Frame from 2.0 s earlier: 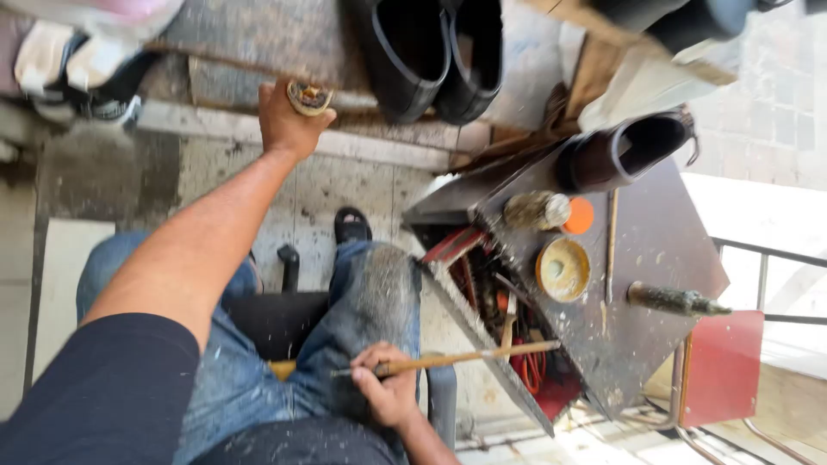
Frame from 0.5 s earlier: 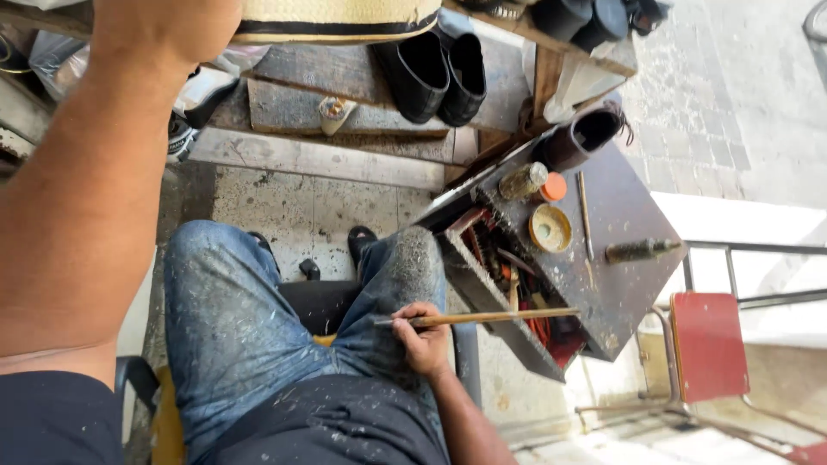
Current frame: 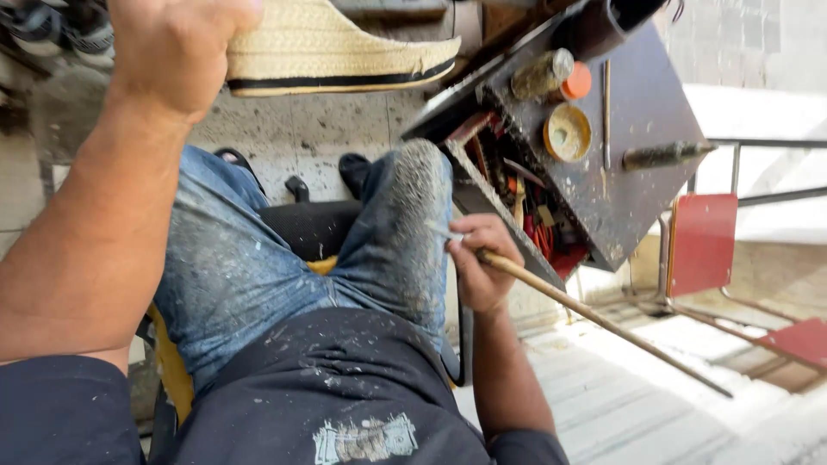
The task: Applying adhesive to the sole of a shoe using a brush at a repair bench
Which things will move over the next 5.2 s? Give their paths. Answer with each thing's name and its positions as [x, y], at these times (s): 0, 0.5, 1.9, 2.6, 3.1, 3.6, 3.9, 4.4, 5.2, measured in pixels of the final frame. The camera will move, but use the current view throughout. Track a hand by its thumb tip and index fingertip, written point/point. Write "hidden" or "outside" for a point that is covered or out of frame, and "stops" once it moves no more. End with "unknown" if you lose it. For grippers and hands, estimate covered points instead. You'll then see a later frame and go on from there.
long wooden-handled brush: [579, 307] [701, 203] [551, 228] [542, 245] [540, 247] [537, 240] [565, 253] [578, 217] [562, 201]
woven wedge shoe sole: [329, 54] [390, 183] [411, 205] stops
left hand: [264, 31]/[204, 34] [366, 216]/[344, 158] [394, 233]/[389, 199] stops
right hand: [453, 239]/[464, 242] [596, 149]/[603, 148] [460, 187]/[473, 190] [455, 179]/[462, 184] [452, 184]/[458, 190] [433, 190]/[438, 198] [467, 179]/[473, 185] [458, 185]/[467, 187] [449, 184]/[458, 186]

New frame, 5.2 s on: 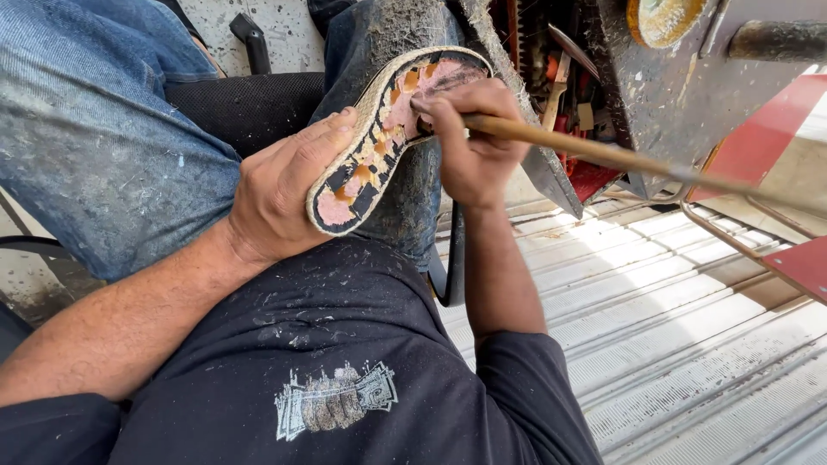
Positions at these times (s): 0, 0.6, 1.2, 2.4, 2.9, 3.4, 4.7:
long wooden-handled brush: [620, 158] [805, 65] hidden [575, 189] [557, 173] [555, 159] [580, 113]
woven wedge shoe sole: [385, 136] [384, 113] [377, 109] [380, 100] [383, 102] [383, 101] [377, 107]
left hand: [357, 181]/[342, 131] [352, 159]/[340, 95] [343, 157]/[321, 94] [345, 148]/[328, 86] [348, 145]/[330, 87] stops
right hand: [445, 102]/[460, 109] [664, 4]/[678, 9] unknown

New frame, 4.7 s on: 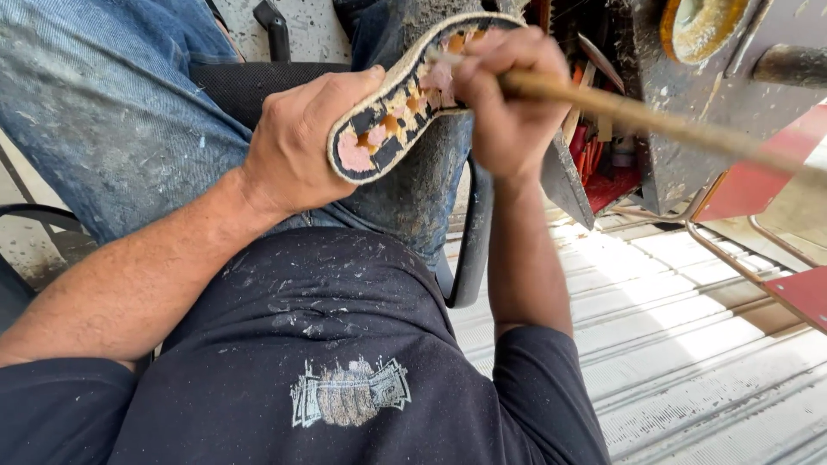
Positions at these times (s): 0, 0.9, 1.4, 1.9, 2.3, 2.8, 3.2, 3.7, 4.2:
long wooden-handled brush: [633, 115] [588, 150] outside [818, 159] [754, 156] [606, 224] [598, 235] [623, 158] [602, 190]
woven wedge shoe sole: [420, 93] [434, 91] [431, 86] [427, 91] [445, 83] [441, 82] [442, 78] [441, 81] [441, 86]
left hand: [382, 131]/[375, 75] [391, 128]/[379, 71] [391, 134]/[384, 62] [388, 129]/[381, 66] [398, 123]/[390, 66] [405, 118]/[391, 69] [399, 116]/[389, 65] [400, 119]/[392, 63] [406, 121]/[391, 68]
right hand: [467, 69]/[486, 77] [453, 139]/[477, 146] [725, 38]/[747, 41] outside/[748, 21] [684, 76]/[709, 91] [431, 134]/[445, 140] [439, 126]/[452, 142] [461, 93]/[477, 108] [432, 128]/[453, 138]

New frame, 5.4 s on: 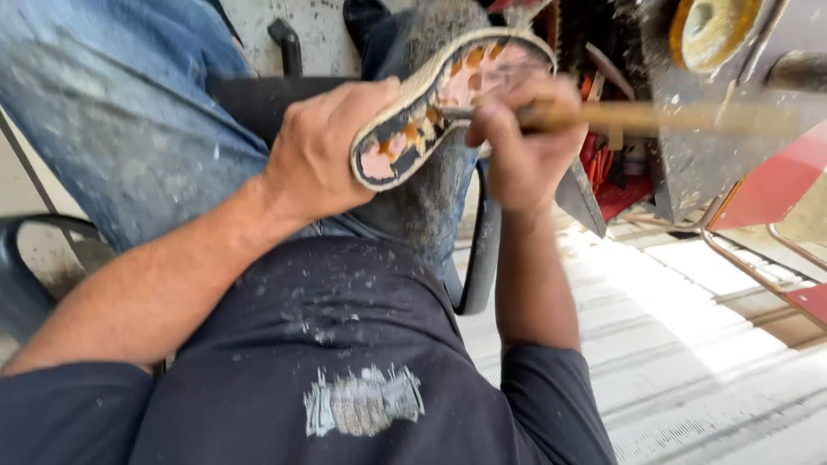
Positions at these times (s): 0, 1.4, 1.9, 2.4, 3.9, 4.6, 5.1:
long wooden-handled brush: [633, 118] outside outside [666, 234] [665, 183] [672, 165] [639, 219]
woven wedge shoe sole: [446, 103] [358, 130] [409, 208] [421, 224] [419, 225] stops
left hand: [410, 137]/[395, 83] [339, 124]/[366, 46] [418, 68]/[429, 133] [462, 88]/[452, 148] [453, 97]/[427, 143] [453, 97]/[422, 140] [448, 94]/[439, 147]
right hand: [488, 87]/[499, 99] [718, 20]/[713, 47] [779, 28]/[783, 40] [501, 160]/[519, 169] [504, 135]/[525, 144] [498, 164]/[522, 173] [454, 206]/[468, 211]

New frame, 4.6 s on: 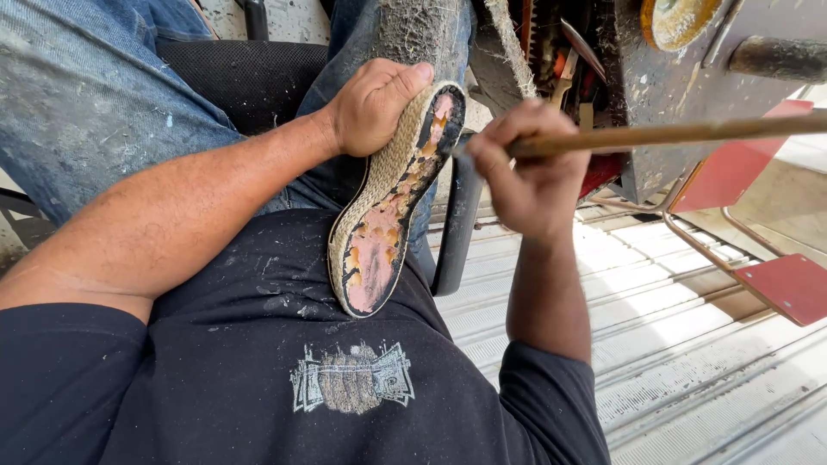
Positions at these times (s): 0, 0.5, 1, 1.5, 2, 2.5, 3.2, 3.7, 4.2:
long wooden-handled brush: [646, 134] [613, 188] outside outside outside [574, 291] [610, 226] [624, 223] [632, 232]
woven wedge shoe sole: [398, 200] [392, 197] [402, 202] [388, 159] [382, 171] [387, 168] [382, 174] [383, 170] [386, 169]
left hand: [431, 67]/[400, 113] [425, 63]/[417, 121] [436, 87]/[444, 97] [388, 112]/[391, 97] [364, 154]/[389, 142] [368, 141]/[394, 135] stops
right hand: [475, 135]/[500, 144] [431, 178]/[446, 182] [723, 89]/[733, 103] outside/[700, 32] outside/[738, 27] [417, 198]/[429, 207] [460, 135]/[465, 154] [470, 114]/[483, 123] [472, 105]/[491, 116]

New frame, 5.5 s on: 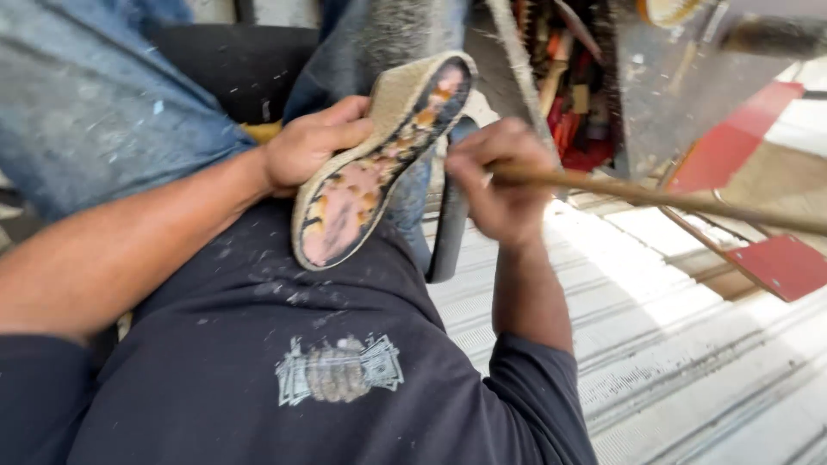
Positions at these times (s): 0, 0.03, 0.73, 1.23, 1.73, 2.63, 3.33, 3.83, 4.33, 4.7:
long wooden-handled brush: [646, 195] [674, 192] outside [797, 108] [607, 183] [647, 184] [546, 222] [528, 214] [708, 140] [669, 146]
woven wedge shoe sole: [384, 155] [382, 161] [444, 56] [440, 35] [439, 32] [432, 33] stops
left hand: [368, 124]/[387, 112] [366, 132]/[386, 118] [399, 27]/[453, 29] [380, 4]/[422, 3] [382, 1]/outside [378, 8]/outside stops
right hand: [443, 154]/[471, 169] [500, 131]/[521, 151] outside outside/[725, 11] [470, 55]/[477, 67] [484, 27]/[491, 41] [445, 73]/[443, 96] [458, 84]/[452, 104] outside [489, 33]/[492, 48]

